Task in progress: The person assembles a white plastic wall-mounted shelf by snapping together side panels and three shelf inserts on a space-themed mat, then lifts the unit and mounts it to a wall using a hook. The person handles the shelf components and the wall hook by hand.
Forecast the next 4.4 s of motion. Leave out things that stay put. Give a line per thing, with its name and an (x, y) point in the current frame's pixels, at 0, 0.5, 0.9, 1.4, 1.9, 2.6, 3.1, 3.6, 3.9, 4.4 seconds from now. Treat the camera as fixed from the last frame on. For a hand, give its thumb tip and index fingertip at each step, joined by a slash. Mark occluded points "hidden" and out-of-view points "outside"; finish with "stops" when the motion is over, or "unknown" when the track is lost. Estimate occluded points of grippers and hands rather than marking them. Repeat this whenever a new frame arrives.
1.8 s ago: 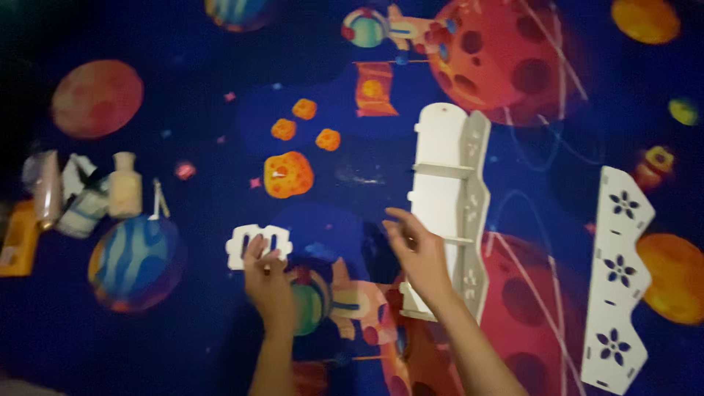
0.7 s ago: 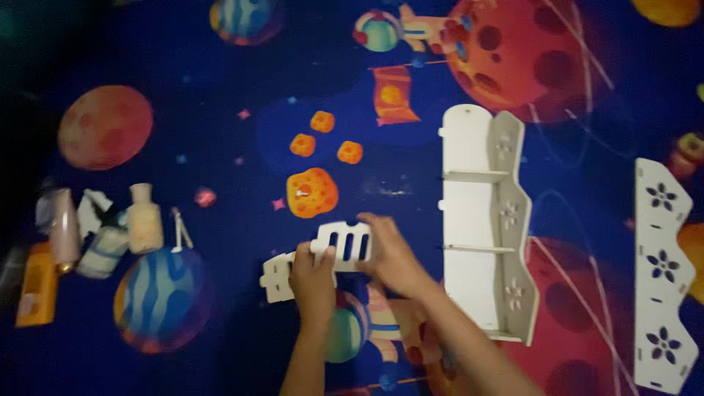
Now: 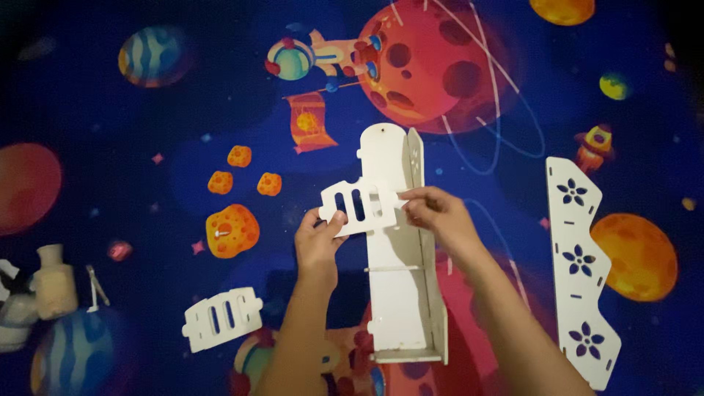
white slotted shelf insert: (360, 206) (377, 168) (388, 171) stops
white slotted shelf insert: (222, 318) (222, 318) (222, 318) (222, 318) (222, 318) (222, 318) (220, 316) (228, 297) (256, 269) (378, 231)
left hand: (341, 215)/(335, 210) (360, 178)/(354, 173) (371, 182)/(365, 175) (375, 180)/(369, 174) (377, 181)/(371, 175) (205, 272)/(200, 265) (228, 350)/(186, 324) (229, 324)/(183, 319) (256, 283)/(260, 271) (365, 243)/(362, 236)
right hand: (413, 204)/(406, 198) (433, 173)/(429, 163) (424, 177)/(422, 167) (424, 174)/(421, 168) (426, 172)/(423, 169) (317, 226)/(317, 221) (247, 341)/(232, 283) (241, 324)/(237, 271) (274, 298)/(270, 238) (454, 226)/(452, 220)

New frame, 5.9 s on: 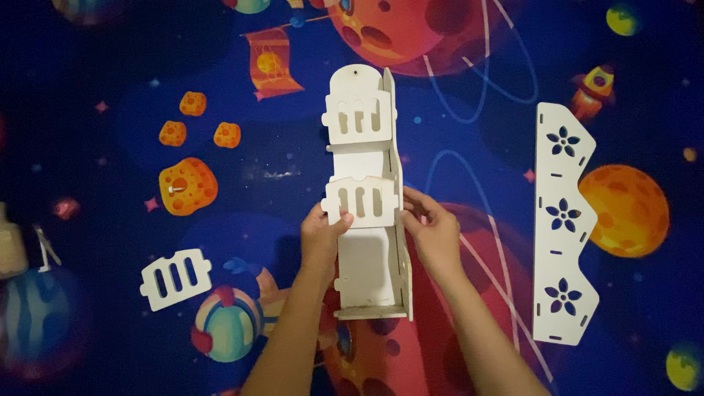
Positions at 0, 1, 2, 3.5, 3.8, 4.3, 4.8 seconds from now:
white slotted shelf insert: (176, 278) (176, 278) (185, 274) (359, 283) (361, 283) (360, 282) (367, 283)
left hand: (351, 216)/(346, 207) (280, 212)/(267, 203) (171, 295)/(158, 287) (347, 295)/(342, 281) (349, 295)/(343, 281) (350, 293)/(344, 280) (357, 294)/(350, 280)
right hand: (401, 213)/(401, 187) (426, 191)/(430, 176) (201, 271)/(204, 243) (413, 300)/(409, 280) (411, 303)/(409, 282) stops

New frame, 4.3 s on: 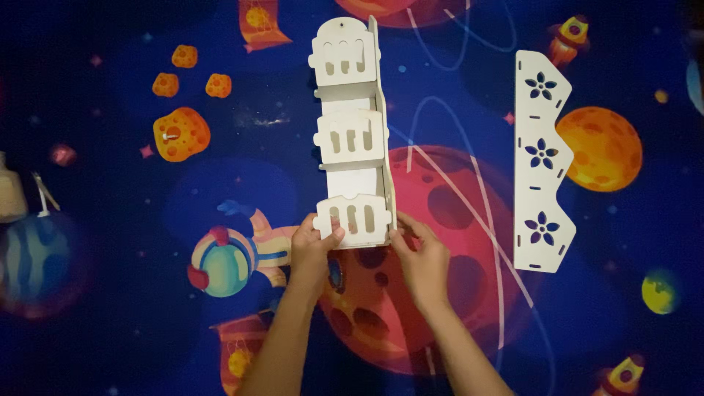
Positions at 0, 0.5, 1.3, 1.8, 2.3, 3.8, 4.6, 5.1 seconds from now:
white side panel with flower cutouts: (541, 158) (541, 158) (541, 158) (541, 158) (541, 158) (541, 158) (527, 165) (527, 165)
left hand: (342, 229)/(337, 219) (349, 232)/(342, 220) (350, 234)/(344, 220) (350, 232)/(340, 223) (362, 237)/(334, 225) (434, 160)/(430, 130) (529, 188)/(491, 180) (520, 180)/(513, 176)
right hand: (392, 232)/(399, 213) (395, 231)/(401, 213) (402, 218)/(400, 218) (393, 223)/(400, 221) (398, 224)/(403, 224) (575, 166)/(583, 157) (545, 193)/(548, 179) (550, 183)/(542, 186)

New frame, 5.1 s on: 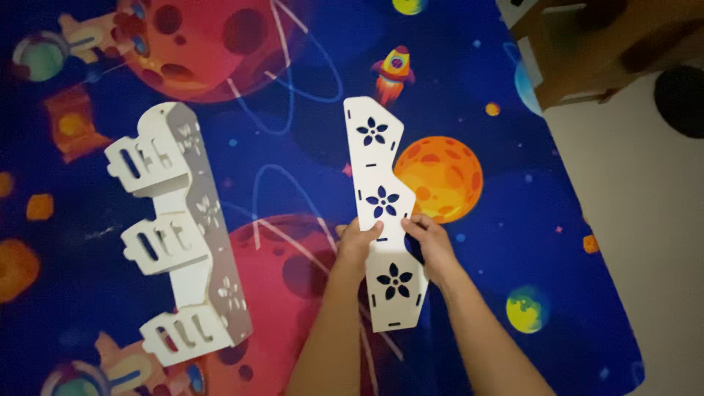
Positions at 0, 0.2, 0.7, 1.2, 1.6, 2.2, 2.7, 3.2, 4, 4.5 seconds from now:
white side panel with flower cutouts: (382, 207) (381, 207) (189, 243) (56, 304) (140, 266) (135, 235) (154, 234) stops
white plastic shelf body: (196, 229) (196, 229) (196, 229) (196, 229) (196, 229) (196, 229) (217, 211) (205, 209) (193, 207) (194, 207)
left hand: (381, 223)/(379, 217) (383, 222)/(382, 216) (170, 235)/(162, 213) (40, 271)/(58, 238) (108, 242)/(140, 229) (111, 209)/(133, 196) (142, 180)/(150, 167) (149, 192)/(158, 183) (145, 187)/(143, 165) (144, 189)/(162, 168)
right hand: (405, 221)/(403, 223) (393, 222)/(396, 221) (175, 256)/(190, 256) (30, 342)/(37, 311) (131, 202)/(133, 194) (218, 105)/(225, 99) (205, 122)/(208, 109) (194, 115)/(198, 113) (183, 113)/(186, 114) (185, 114)/(187, 115)

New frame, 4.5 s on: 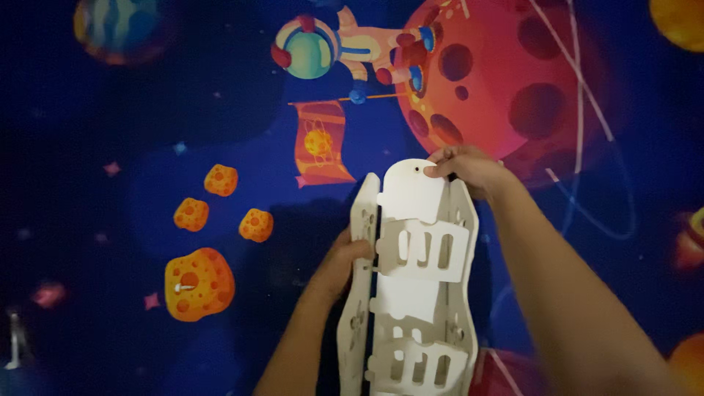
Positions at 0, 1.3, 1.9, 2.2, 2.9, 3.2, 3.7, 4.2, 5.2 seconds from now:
white side panel with flower cutouts: (357, 306) (358, 307) (357, 309) (364, 306) (369, 305) (370, 304) (372, 311) (374, 322) (377, 322)
white plastic shelf body: (418, 301) (419, 307) (420, 308) (421, 307) (426, 308) (426, 308) (424, 318) stops
left hand: (369, 254)/(381, 227) (369, 244)/(380, 212) (367, 244)/(380, 217) (377, 244)/(382, 209) (383, 229)/(378, 198) (380, 230)/(381, 201) (378, 228)/(379, 200) (378, 225)/(386, 198) (367, 238)/(384, 219)
right hand: (425, 173)/(422, 171) (424, 177)/(418, 173) (425, 177)/(416, 174) (423, 178)/(416, 174) (422, 175)/(419, 179) (422, 175)/(418, 178) (459, 152)/(454, 144) (416, 294)/(428, 216) (402, 291)/(400, 230)

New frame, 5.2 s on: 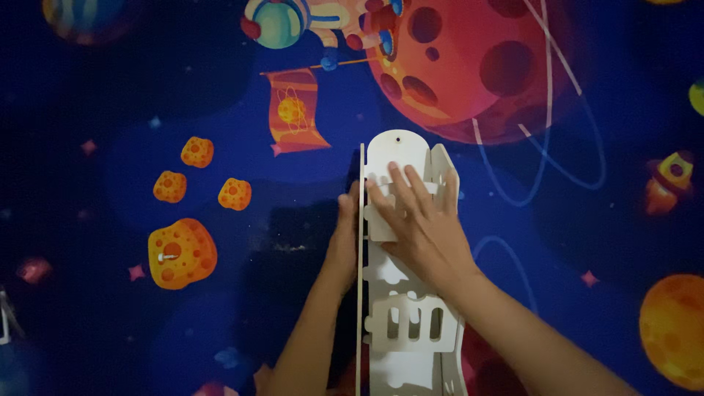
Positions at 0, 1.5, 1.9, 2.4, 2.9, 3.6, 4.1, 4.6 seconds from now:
left hand: (345, 198)/(364, 183) (367, 263)/(363, 236) (369, 263)/(363, 235) (370, 262)/(364, 235) (368, 257)/(362, 235) (359, 250)/(364, 232) (356, 181)/(360, 166) (362, 176)/(370, 162)
right hand: (381, 247)/(374, 184) (391, 253)/(395, 180) (393, 250)/(397, 175) (396, 255)/(418, 187) (450, 242)/(440, 231) (439, 245)/(444, 225) (460, 180)/(445, 167) (449, 185)/(436, 172)

